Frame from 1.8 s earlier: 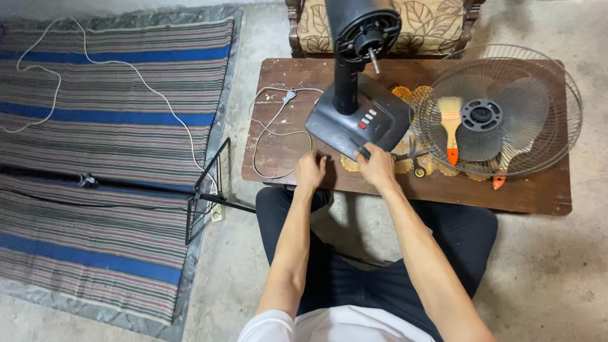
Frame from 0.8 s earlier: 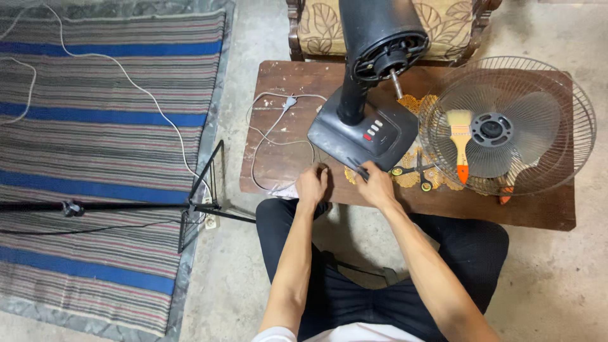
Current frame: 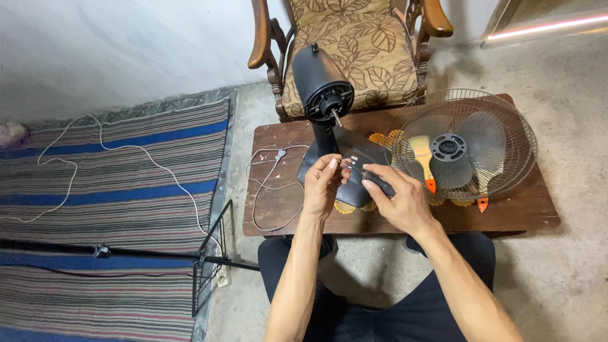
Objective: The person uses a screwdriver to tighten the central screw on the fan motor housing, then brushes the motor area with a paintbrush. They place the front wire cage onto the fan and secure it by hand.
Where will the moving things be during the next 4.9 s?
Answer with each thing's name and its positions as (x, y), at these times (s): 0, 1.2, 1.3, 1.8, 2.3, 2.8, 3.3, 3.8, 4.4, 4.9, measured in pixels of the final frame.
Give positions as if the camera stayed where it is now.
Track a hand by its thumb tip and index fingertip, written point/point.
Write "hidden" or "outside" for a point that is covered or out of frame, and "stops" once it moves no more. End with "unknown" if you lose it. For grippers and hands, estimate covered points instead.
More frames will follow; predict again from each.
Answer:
black-handled screwdriver: (372, 178) (365, 183) (364, 181) (364, 178) (362, 142) (340, 105) stops
left hand: (332, 161)/(339, 157) (345, 167)/(351, 170) (345, 166)/(350, 169) (347, 161)/(352, 166) (324, 127)/(327, 124) (331, 107)/(310, 66) (333, 107)/(312, 66) stops
right hand: (368, 184)/(367, 166) (367, 197)/(358, 163) (368, 197)/(358, 161) (366, 194)/(359, 158) (366, 154)/(359, 124) (343, 114)/(337, 90) (337, 115)/(335, 90) (335, 117)/(349, 101) (340, 117)/(351, 109) (342, 116)/(353, 120)

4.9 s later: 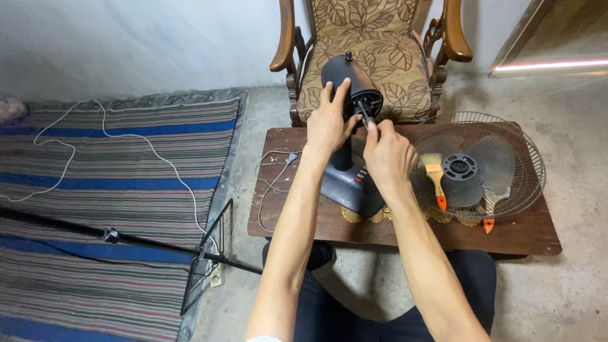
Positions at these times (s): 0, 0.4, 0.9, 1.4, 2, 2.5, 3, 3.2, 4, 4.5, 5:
left hand: (358, 118)/(345, 77) (358, 118)/(345, 78) (357, 117)/(344, 77) (358, 119)/(344, 79) (357, 118)/(344, 79) (358, 119)/(344, 79) (357, 118)/(344, 79) (357, 118)/(344, 79) (358, 118)/(344, 78) (350, 104)/(329, 79) (348, 76)/(313, 93)
right hand: (369, 124)/(379, 129) (372, 121)/(378, 129) (370, 123)/(381, 122) (368, 130)/(384, 131) (366, 133)/(383, 133) (373, 120)/(380, 134) (365, 130)/(378, 130) (370, 121)/(377, 129) (366, 121)/(377, 125) (366, 129)/(377, 117) (364, 128)/(365, 108)

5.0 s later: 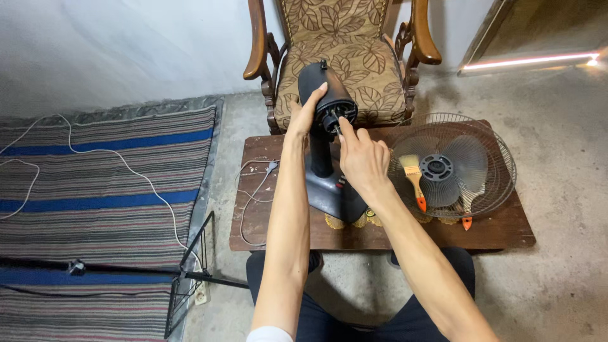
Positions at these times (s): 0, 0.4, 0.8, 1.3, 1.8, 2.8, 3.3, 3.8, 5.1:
black-handled screwdriver: (339, 129) (337, 127) (340, 129) (384, 135) (345, 150) (342, 148) (342, 186) (374, 211) hidden
black and yellow scissors: (384, 213) (384, 213) (384, 213) (384, 213) (384, 213) (384, 213) (384, 213) (384, 213) (405, 192)
left hand: (324, 87)/(291, 103) (326, 88)/(303, 97) (327, 88)/(296, 100) (296, 114)/(299, 116) (303, 133)/(302, 128) (308, 138)/(309, 139) (331, 175)/(330, 174) (355, 207)/(354, 208) (389, 205)/(384, 202)
right hand: (342, 139)/(342, 119) (339, 135)/(340, 117) (340, 131)/(341, 116) (378, 134)/(385, 127) (334, 141)/(341, 151) (339, 148)/(351, 142) (340, 186)/(347, 179) (371, 218)/(378, 207) (398, 209)/(403, 204)

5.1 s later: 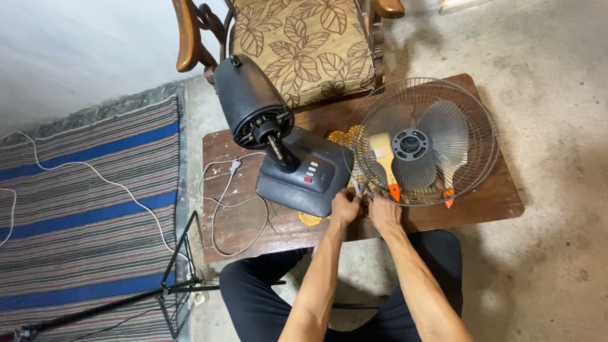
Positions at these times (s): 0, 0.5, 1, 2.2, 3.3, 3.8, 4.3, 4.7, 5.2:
black-handled screwdriver: hidden (373, 206) hidden (358, 227) stops
paintbrush with orange-tipped handle: (386, 162) (386, 162) (386, 162) (375, 116) (268, 173) (277, 176) (293, 159) (243, 162) (297, 158)
black and yellow scissors: (363, 192) (362, 196) hidden (335, 237) stops
left hand: (359, 195)/(355, 191) (346, 192)/(347, 190) (355, 188)/(353, 170) (223, 120)/(196, 94) (243, 135)/(216, 104) stops
right hand: (369, 199)/(374, 192) (367, 209)/(376, 194) (365, 183)/(339, 174) (387, 144)/(392, 135) (273, 196)/(272, 183) (281, 195)/(279, 182) (287, 182)/(287, 171) (248, 196)/(246, 180) (299, 180)/(300, 167)

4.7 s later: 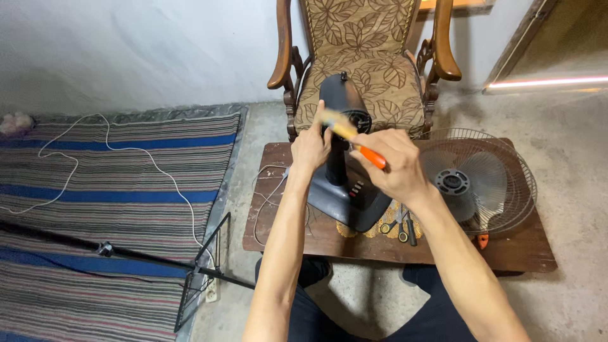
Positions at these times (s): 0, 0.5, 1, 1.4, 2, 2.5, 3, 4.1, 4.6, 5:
paintbrush with orange-tipped handle: (350, 136) (381, 149) (370, 175) (360, 167) (380, 170) (338, 182) (347, 173) (332, 194) (333, 191) (361, 173)
black fan body with motor and base: (337, 147) (338, 154) (337, 153) (338, 149) (337, 149) (339, 151) (339, 149) (348, 151) (349, 153) (339, 150)
right hand: (356, 156)/(359, 143) (387, 161)/(390, 151) (369, 180)/(372, 172) (356, 185)/(358, 174) (373, 184)/(376, 175) (337, 192)/(333, 182) (348, 194)/(342, 180) (333, 200)/(328, 194) (332, 191)/(332, 186) (365, 180)/(368, 173)

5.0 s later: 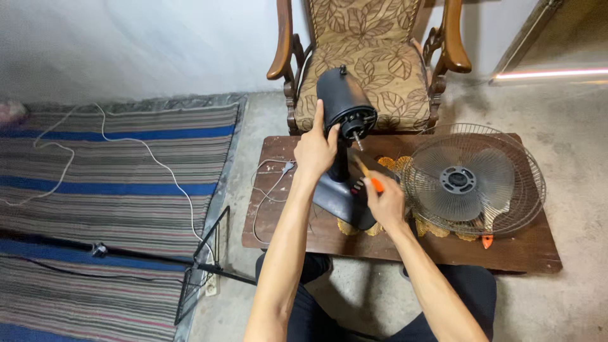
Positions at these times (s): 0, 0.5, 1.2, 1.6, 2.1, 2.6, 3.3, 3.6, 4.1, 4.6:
paintbrush with orange-tipped handle: (365, 171) (375, 165) (374, 154) (369, 167) (367, 189) (378, 190) (355, 62) (379, 51) (392, 59) (308, 106)
black fan body with motor and base: (342, 144) (346, 143) (347, 126) (340, 134) (341, 150) (341, 150) (340, 145) (338, 142) (341, 136) (334, 114)
left hand: (338, 126)/(317, 97) (336, 126)/(317, 98) (341, 126)/(321, 97) (336, 127)/(316, 98) (336, 131)/(317, 104) (333, 131)/(315, 109) (338, 131)/(319, 114) (337, 131)/(320, 114) (338, 130)/(321, 114) (293, 124)/(310, 123)
right hand: (370, 179)/(372, 172) (376, 163)/(378, 160) (373, 150)/(378, 149) (373, 171)/(375, 165) (369, 199)/(371, 190) (381, 197)/(383, 189) (373, 70)/(373, 63) (383, 54)/(386, 48) (391, 56)/(394, 57) (319, 141)/(313, 127)

